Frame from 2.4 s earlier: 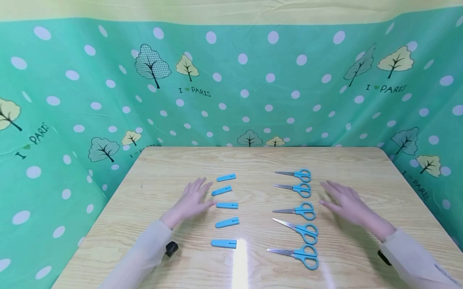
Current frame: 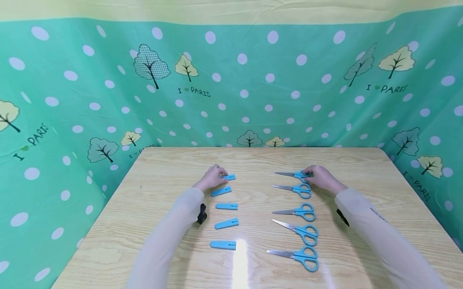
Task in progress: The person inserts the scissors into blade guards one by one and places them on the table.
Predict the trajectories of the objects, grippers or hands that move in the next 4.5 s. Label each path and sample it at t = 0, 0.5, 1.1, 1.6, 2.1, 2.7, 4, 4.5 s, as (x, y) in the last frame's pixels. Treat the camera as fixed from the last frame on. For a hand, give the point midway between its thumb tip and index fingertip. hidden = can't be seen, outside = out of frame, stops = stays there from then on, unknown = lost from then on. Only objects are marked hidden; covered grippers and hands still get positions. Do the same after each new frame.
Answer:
blue-handled scissors: (297, 175) (297, 175) (297, 175) (298, 173) (298, 174) (293, 180) (290, 200) (290, 204)
blue blade guard: (227, 177) (227, 177) (228, 176) (228, 174) (228, 175) (236, 182) (246, 203) (248, 206)
left hand: (225, 179) (225, 179) (225, 179) (225, 176) (227, 179) (232, 188) (242, 210) (244, 213)
right hand: (302, 177) (302, 177) (302, 176) (304, 175) (303, 176) (298, 182) (295, 203) (295, 207)

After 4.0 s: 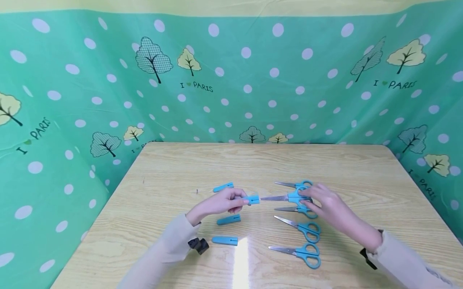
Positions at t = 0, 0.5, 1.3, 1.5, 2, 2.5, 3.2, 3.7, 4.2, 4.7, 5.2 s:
blue-handled scissors: (293, 197) (293, 202) (286, 206) (283, 207) (282, 207) (276, 207) (274, 207) (274, 209) (272, 211) (254, 207) (230, 202)
blue blade guard: (249, 200) (250, 204) (256, 208) (257, 209) (256, 209) (256, 207) (256, 208) (255, 209) (254, 211) (238, 209) (217, 205)
left hand: (245, 207) (246, 210) (252, 215) (253, 215) (255, 215) (254, 213) (256, 215) (257, 213) (256, 215) (239, 212) (216, 207)
right hand: (298, 201) (298, 205) (289, 208) (288, 209) (286, 211) (280, 210) (279, 211) (278, 212) (274, 215) (280, 216) (296, 217)

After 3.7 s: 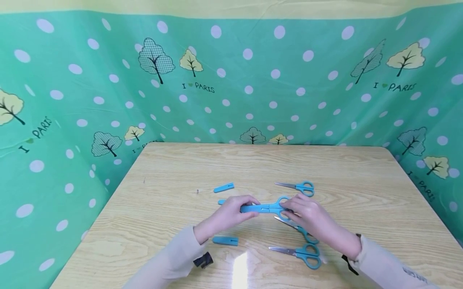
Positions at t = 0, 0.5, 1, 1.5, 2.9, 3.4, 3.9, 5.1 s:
blue-handled scissors: (276, 209) (273, 211) (255, 207) (231, 202) (182, 197) (175, 196) (173, 198) (172, 201)
blue blade guard: (256, 209) (255, 211) (239, 209) (218, 205) (171, 204) (165, 204) (163, 204) (163, 207)
left hand: (258, 213) (257, 215) (240, 212) (217, 207) (169, 205) (161, 205) (159, 206) (159, 211)
right hand: (279, 212) (275, 215) (281, 216) (297, 217) (336, 221) (341, 221) (342, 221) (337, 221)

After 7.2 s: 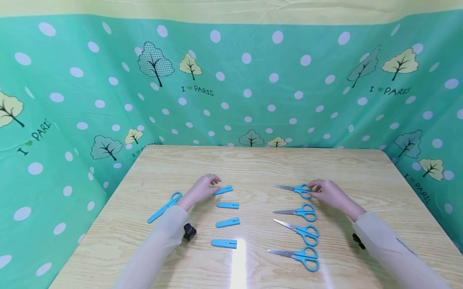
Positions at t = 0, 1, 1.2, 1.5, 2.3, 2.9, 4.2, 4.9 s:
blue-handled scissors: (298, 189) (298, 189) (298, 189) (297, 189) (298, 188) (296, 186) (287, 201) (285, 203)
blue blade guard: (224, 189) (224, 189) (224, 189) (225, 190) (225, 189) (228, 188) (240, 199) (242, 204)
left hand: (218, 186) (224, 191) (224, 192) (224, 192) (224, 191) (227, 190) (239, 202) (244, 207)
right hand: (307, 192) (303, 192) (303, 192) (303, 191) (303, 191) (301, 189) (292, 205) (288, 207)

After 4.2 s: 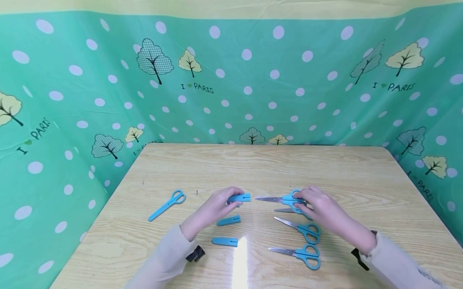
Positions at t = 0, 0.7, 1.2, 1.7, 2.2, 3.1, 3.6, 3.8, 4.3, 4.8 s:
blue-handled scissors: (288, 200) (286, 203) (282, 205) (279, 206) (278, 208) (271, 208) (270, 210) (270, 210) (268, 211) (259, 207)
blue blade guard: (240, 198) (243, 203) (248, 206) (252, 209) (252, 210) (253, 210) (253, 210) (253, 212) (252, 214) (245, 208)
left hand: (240, 201) (244, 206) (249, 210) (254, 213) (255, 214) (259, 214) (259, 215) (259, 216) (258, 217) (250, 211)
right hand: (293, 204) (289, 206) (286, 209) (284, 210) (283, 212) (275, 213) (274, 215) (273, 215) (271, 215) (276, 213)

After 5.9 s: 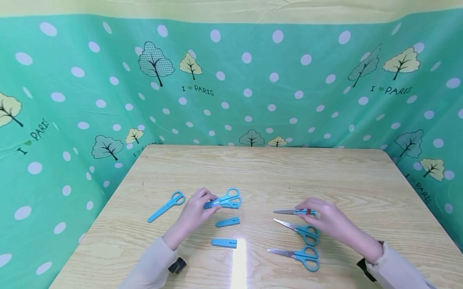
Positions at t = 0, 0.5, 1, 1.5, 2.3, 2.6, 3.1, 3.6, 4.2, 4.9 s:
blue-handled scissors: (225, 200) (213, 198) (205, 198) (200, 199) (197, 204) (195, 205) (194, 207) (194, 207) (195, 206) hidden
blue blade guard: (211, 204) (201, 204) (193, 204) (189, 205) (187, 208) (186, 209) (185, 211) (187, 212) hidden hidden
left hand: (216, 205) (205, 205) (197, 204) (193, 205) (189, 209) (188, 211) (187, 213) (186, 215) (190, 208) (214, 204)
right hand: (298, 217) (309, 219) (319, 219) (323, 219) (323, 220) (322, 220) (323, 220) (322, 221) (319, 218) (311, 214)

